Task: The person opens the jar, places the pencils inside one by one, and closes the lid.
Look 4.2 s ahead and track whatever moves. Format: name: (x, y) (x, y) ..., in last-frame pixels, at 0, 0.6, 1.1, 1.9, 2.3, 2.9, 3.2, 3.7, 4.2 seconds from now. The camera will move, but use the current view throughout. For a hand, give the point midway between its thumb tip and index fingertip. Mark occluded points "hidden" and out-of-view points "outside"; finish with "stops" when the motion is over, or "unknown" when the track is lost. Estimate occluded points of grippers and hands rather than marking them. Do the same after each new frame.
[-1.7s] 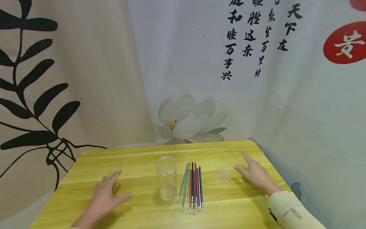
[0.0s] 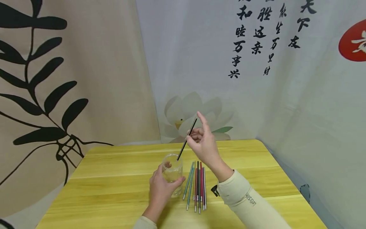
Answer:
black pencil: (187, 139) (174, 170) (174, 173) (174, 173) (174, 173) (174, 173) hidden hidden hidden
dark blue pencil: (205, 188) (205, 188) (205, 188) (211, 186) (202, 174) (179, 145) (173, 170) (172, 175) (177, 175)
right hand: (188, 126) (173, 153) (179, 150) (205, 172) unknown

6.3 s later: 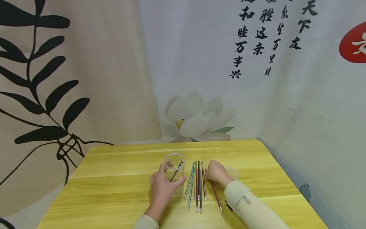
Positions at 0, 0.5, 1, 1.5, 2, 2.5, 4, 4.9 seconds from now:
red pencil: (216, 193) (201, 136) (175, 159) (176, 170) hidden hidden hidden hidden
red pencil: (204, 181) (204, 181) (204, 181) (204, 181) (204, 181) (204, 181) (207, 182) (199, 130)
right hand: (204, 173) (198, 121) (176, 148) (173, 160) (173, 163) (180, 154) (202, 172) (204, 118)

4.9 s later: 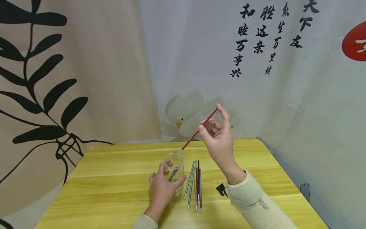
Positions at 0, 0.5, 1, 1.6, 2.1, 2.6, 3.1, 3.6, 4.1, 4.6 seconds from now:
red pencil: (199, 130) (173, 160) hidden hidden (176, 173) (176, 173) (176, 173) (176, 173) hidden hidden
dark green pencil: (201, 191) (201, 191) (201, 191) (201, 191) (201, 191) (201, 191) (193, 187) (192, 186) (193, 151) (168, 140)
right hand: (204, 118) (169, 151) (161, 162) (165, 163) (174, 152) (188, 164) (194, 161) (202, 164) (200, 130) (193, 125)

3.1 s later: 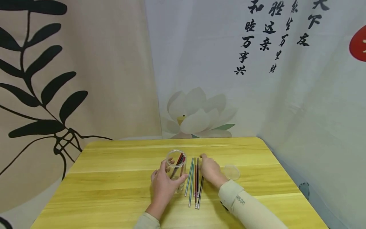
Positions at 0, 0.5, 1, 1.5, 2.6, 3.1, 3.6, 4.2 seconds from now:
dark green pencil: (201, 188) (200, 187) (207, 152) (191, 143) hidden hidden hidden hidden
black pencil: (198, 177) (198, 177) (198, 177) (198, 177) (198, 177) (200, 181) (216, 181) (194, 150)
right hand: (197, 160) (205, 163) (206, 129) (202, 124) (193, 156) (198, 165) (205, 163) (186, 136)

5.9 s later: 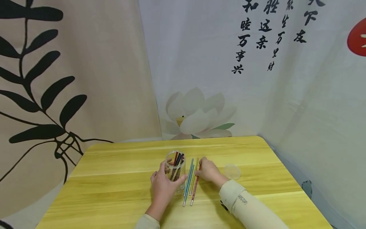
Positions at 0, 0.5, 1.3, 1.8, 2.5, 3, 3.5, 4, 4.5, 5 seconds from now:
red pencil: (197, 183) (212, 181) (180, 155) hidden hidden hidden hidden hidden hidden hidden
yellow pencil: (194, 176) (194, 176) (194, 176) (194, 176) (195, 177) (196, 177) (207, 164) (179, 146) hidden hidden
right hand: (194, 168) (205, 165) (177, 143) (178, 160) (190, 171) (195, 172) (201, 152) (175, 140) (176, 158) (187, 164)

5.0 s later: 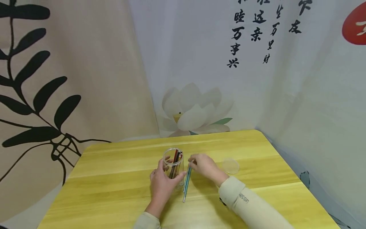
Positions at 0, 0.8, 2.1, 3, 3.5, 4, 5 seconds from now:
teal pencil: (188, 180) hidden (174, 168) hidden hidden hidden hidden
light blue pencil: (186, 178) (186, 178) (186, 178) (187, 174) (205, 179) (196, 144) hidden

